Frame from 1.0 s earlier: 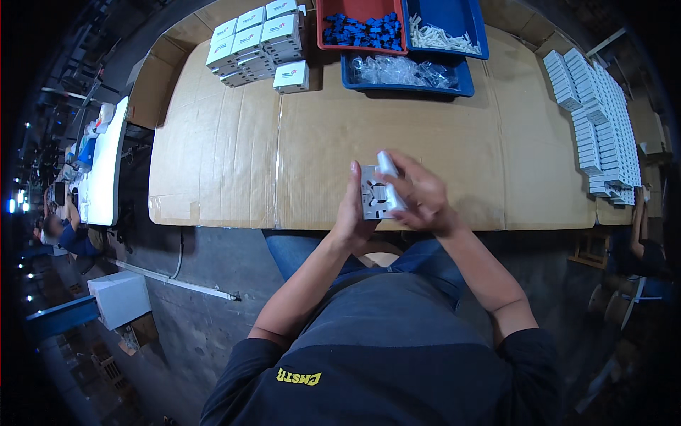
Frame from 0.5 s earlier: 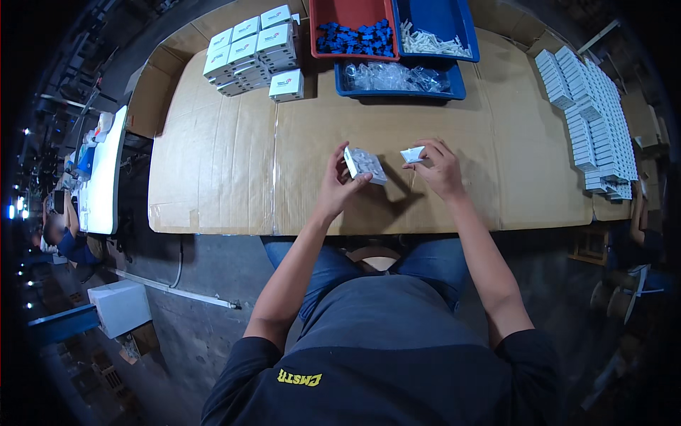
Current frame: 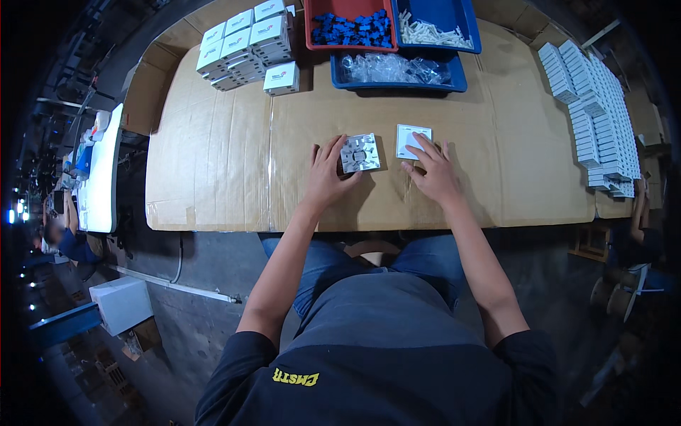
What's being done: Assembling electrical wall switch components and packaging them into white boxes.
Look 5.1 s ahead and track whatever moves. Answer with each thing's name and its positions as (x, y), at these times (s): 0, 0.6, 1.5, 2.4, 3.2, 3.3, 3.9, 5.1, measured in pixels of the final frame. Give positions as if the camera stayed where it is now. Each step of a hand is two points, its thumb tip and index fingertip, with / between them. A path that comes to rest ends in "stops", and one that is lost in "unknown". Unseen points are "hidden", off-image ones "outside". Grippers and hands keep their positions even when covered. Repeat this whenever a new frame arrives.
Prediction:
white square switch housing base: (360, 152) (367, 172) stops
white square cover plate: (413, 142) (418, 174) stops
small clear plastic bag of screws: hidden hidden hidden (426, 66) (397, 126) (399, 127) (396, 127) (378, 118)
left hand: (358, 174)/(343, 138) (362, 198)/(352, 157) (361, 195)/(343, 158) (353, 190)/(341, 161) (392, 118)/(393, 114) (387, 118)/(391, 115) (377, 128)/(381, 126) (382, 137)/(383, 130)
right hand: (405, 167)/(409, 150) (418, 194)/(415, 184) (433, 70)/(431, 66) (431, 74)/(437, 72) (412, 140)/(418, 128) (415, 140)/(420, 129) (403, 131)/(401, 134) (390, 132)/(386, 126)

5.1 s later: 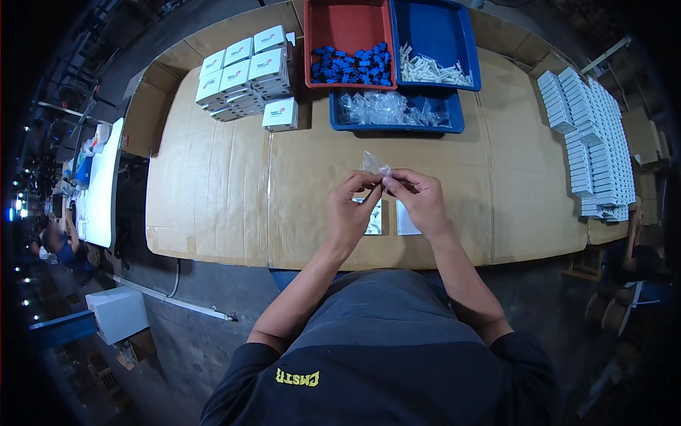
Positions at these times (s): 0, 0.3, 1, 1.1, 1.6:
small clear plastic bag of screws: (376, 167) (381, 168) (383, 183) (384, 185) (390, 193)
left hand: (379, 187)/(380, 180) (378, 187)/(373, 186) (366, 178)/(373, 176) (367, 179)/(373, 178) (385, 207)/(387, 179)

